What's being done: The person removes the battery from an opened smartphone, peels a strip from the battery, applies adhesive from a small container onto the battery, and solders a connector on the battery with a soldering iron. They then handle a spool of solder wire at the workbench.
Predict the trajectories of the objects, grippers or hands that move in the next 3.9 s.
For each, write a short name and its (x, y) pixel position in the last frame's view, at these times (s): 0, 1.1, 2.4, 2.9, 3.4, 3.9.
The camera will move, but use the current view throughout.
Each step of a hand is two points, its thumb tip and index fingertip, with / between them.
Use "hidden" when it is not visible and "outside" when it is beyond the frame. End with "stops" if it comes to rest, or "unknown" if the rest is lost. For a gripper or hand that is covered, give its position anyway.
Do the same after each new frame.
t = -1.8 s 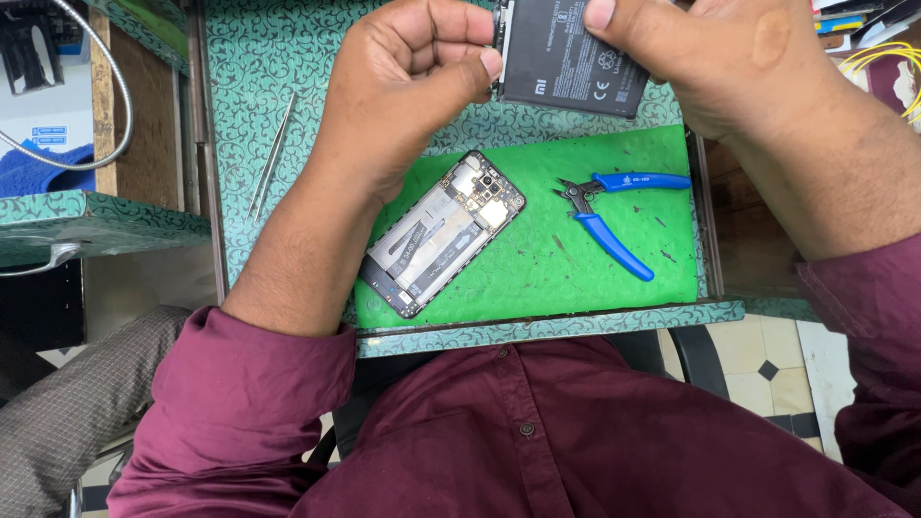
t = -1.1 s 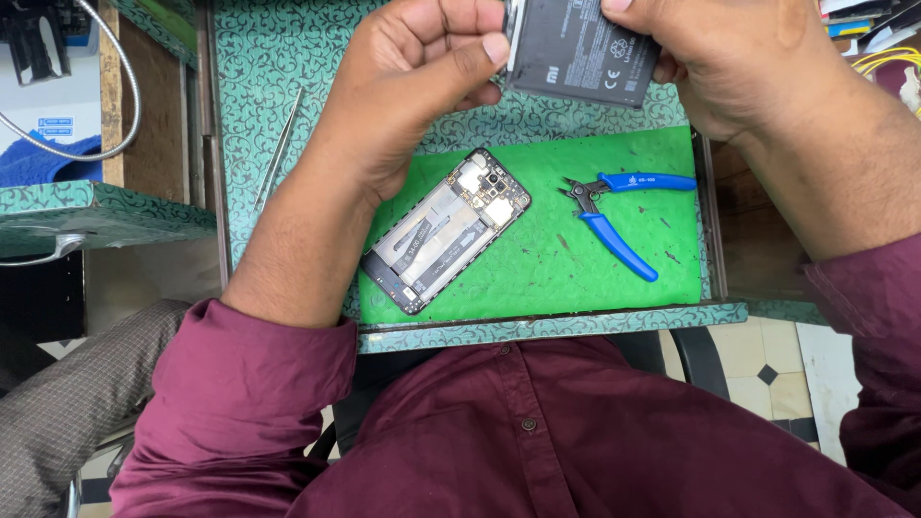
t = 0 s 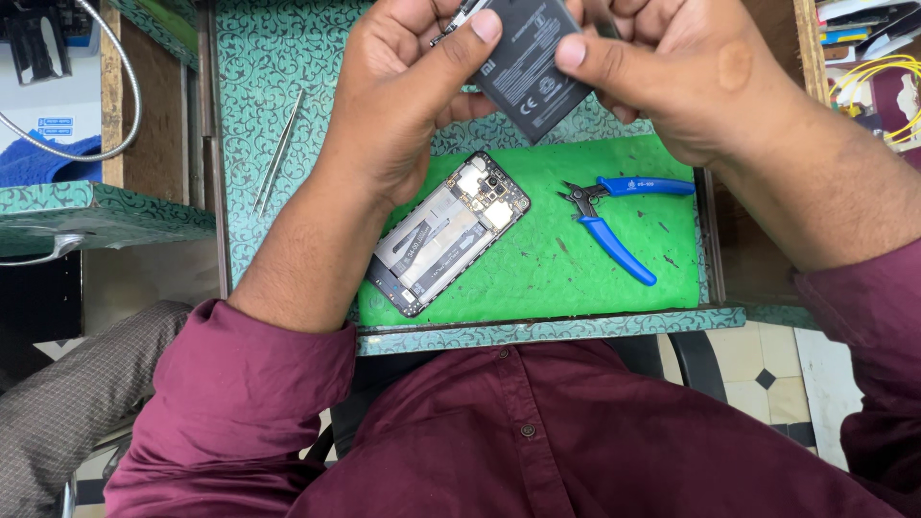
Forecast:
black phone battery: (527, 60) (531, 134) (521, 137) (526, 166) (529, 155) (528, 153)
metal tweezers: hidden hidden (695, 10) (672, 52) (694, 53) (722, 77)
left hand: (484, 21)/(494, 9) (551, 90)/(558, 74) (526, 78)/(526, 79) (541, 92)/(534, 101) (551, 80)/(537, 86) (546, 82)/(536, 88)
right hand: (573, 50)/(577, 39) (576, 140)/(570, 110) (617, 52)/(626, 40) (601, 101)/(628, 75) (615, 87)/(632, 60) (613, 99)/(653, 82)

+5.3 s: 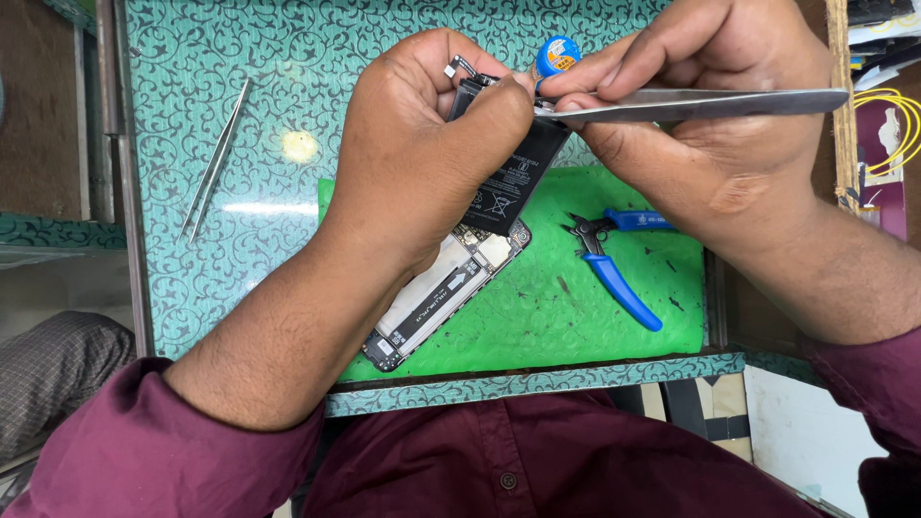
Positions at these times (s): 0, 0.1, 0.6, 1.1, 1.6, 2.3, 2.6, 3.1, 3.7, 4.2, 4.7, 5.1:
right hand: (585, 108)/(633, 85) (589, 110)/(632, 87) (583, 104)/(632, 86) (581, 93)/(626, 71) (583, 98)/(630, 74) (579, 103)/(628, 74) (572, 106)/(614, 88) (575, 97)/(622, 71) (565, 93)/(614, 71) (570, 103)/(616, 68) (578, 100)/(625, 75) (588, 104)/(630, 85)

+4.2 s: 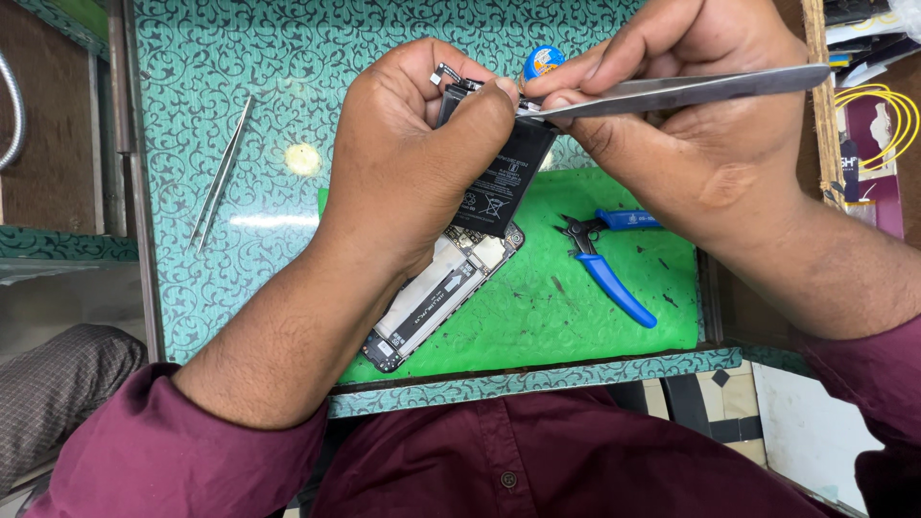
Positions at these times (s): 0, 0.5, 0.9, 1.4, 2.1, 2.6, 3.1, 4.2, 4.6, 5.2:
right hand: (568, 106)/(613, 71) (576, 103)/(621, 78) (586, 107)/(626, 87) (579, 104)/(623, 85) (581, 104)/(626, 81) (578, 109)/(620, 91) (574, 103)/(622, 80) (572, 105)/(612, 88) stops

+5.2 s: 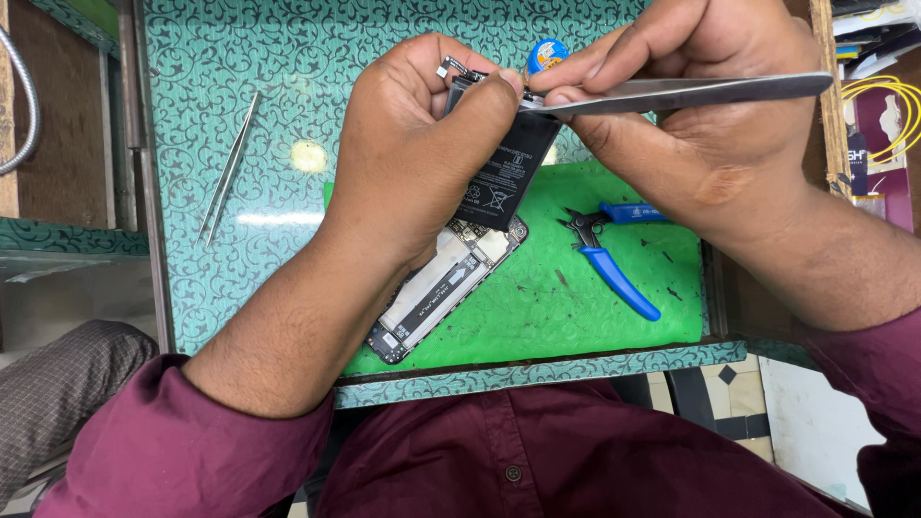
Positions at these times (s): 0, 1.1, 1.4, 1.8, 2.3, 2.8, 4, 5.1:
metal tweezers: (676, 95) (671, 97) (671, 97) (671, 96) (674, 93) (674, 92) (665, 92) (640, 56)
right hand: (578, 100)/(615, 88) (574, 100)/(608, 91) (574, 100)/(605, 89) (566, 98)/(602, 86) (565, 93)/(602, 79) (566, 97)/(603, 83) (569, 106)/(595, 77) (603, 107)/(594, 71)

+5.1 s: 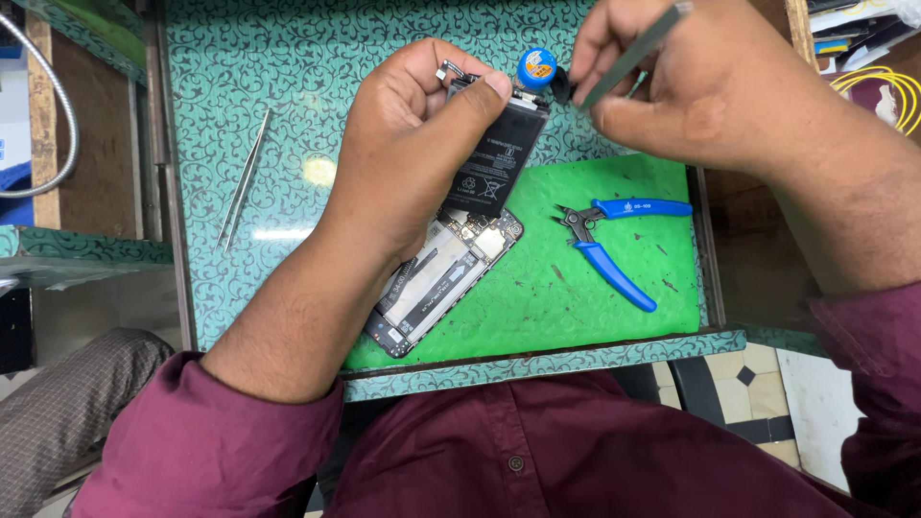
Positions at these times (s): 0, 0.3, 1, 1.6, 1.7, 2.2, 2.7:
black phone battery: (489, 147) (477, 132) (481, 115) (538, 62) (528, 66) (517, 196) (489, 233)
opened smartphone: (439, 275) (439, 275) (439, 275) (439, 275) (439, 275) (391, 187) (367, 108)
metal tweezers: (633, 56) (588, 80) (542, 143) stops
left hand: (497, 83)/(497, 86) (478, 66)/(478, 67) (475, 52)/(475, 49) (467, 164)/(433, 117) (462, 243)/(439, 146) (432, 188)/(398, 76) (426, 99)/outside
right hand: (605, 108)/(594, 73) (609, 122)/(605, 84) (564, 80)/(549, 84) (579, 28)/(559, 41) (566, 31)/(552, 39) (531, 177)/(521, 173) (513, 230)/(488, 208)

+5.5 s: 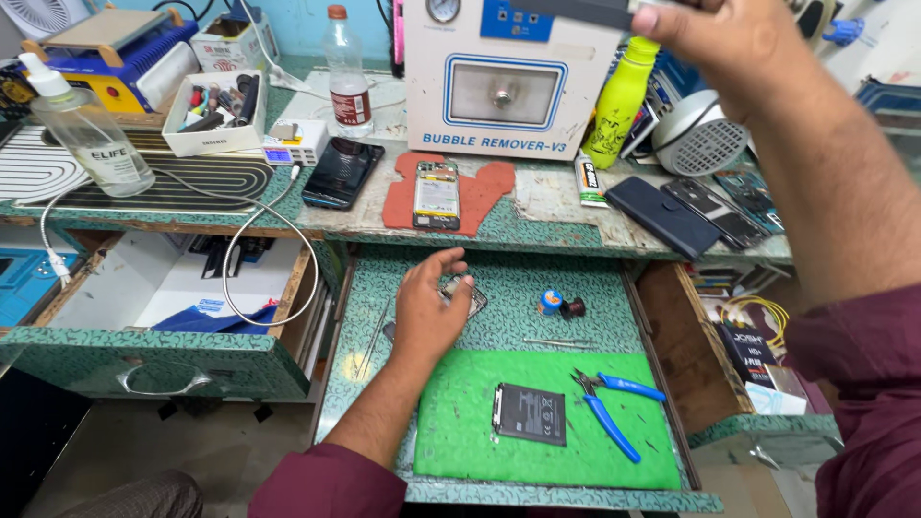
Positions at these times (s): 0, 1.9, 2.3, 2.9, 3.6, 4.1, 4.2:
gray soldering iron stand: (583, 10) (528, 205) stops
soldering iron: hidden hidden hidden (806, 372) (702, 262) hidden hidden
left hand: (483, 260)/(471, 224) (478, 242)/(474, 214) (470, 252)/(466, 226) (475, 266)/(473, 243) (493, 271)/(495, 243) (505, 256)/(506, 228) (509, 257)/(510, 228)

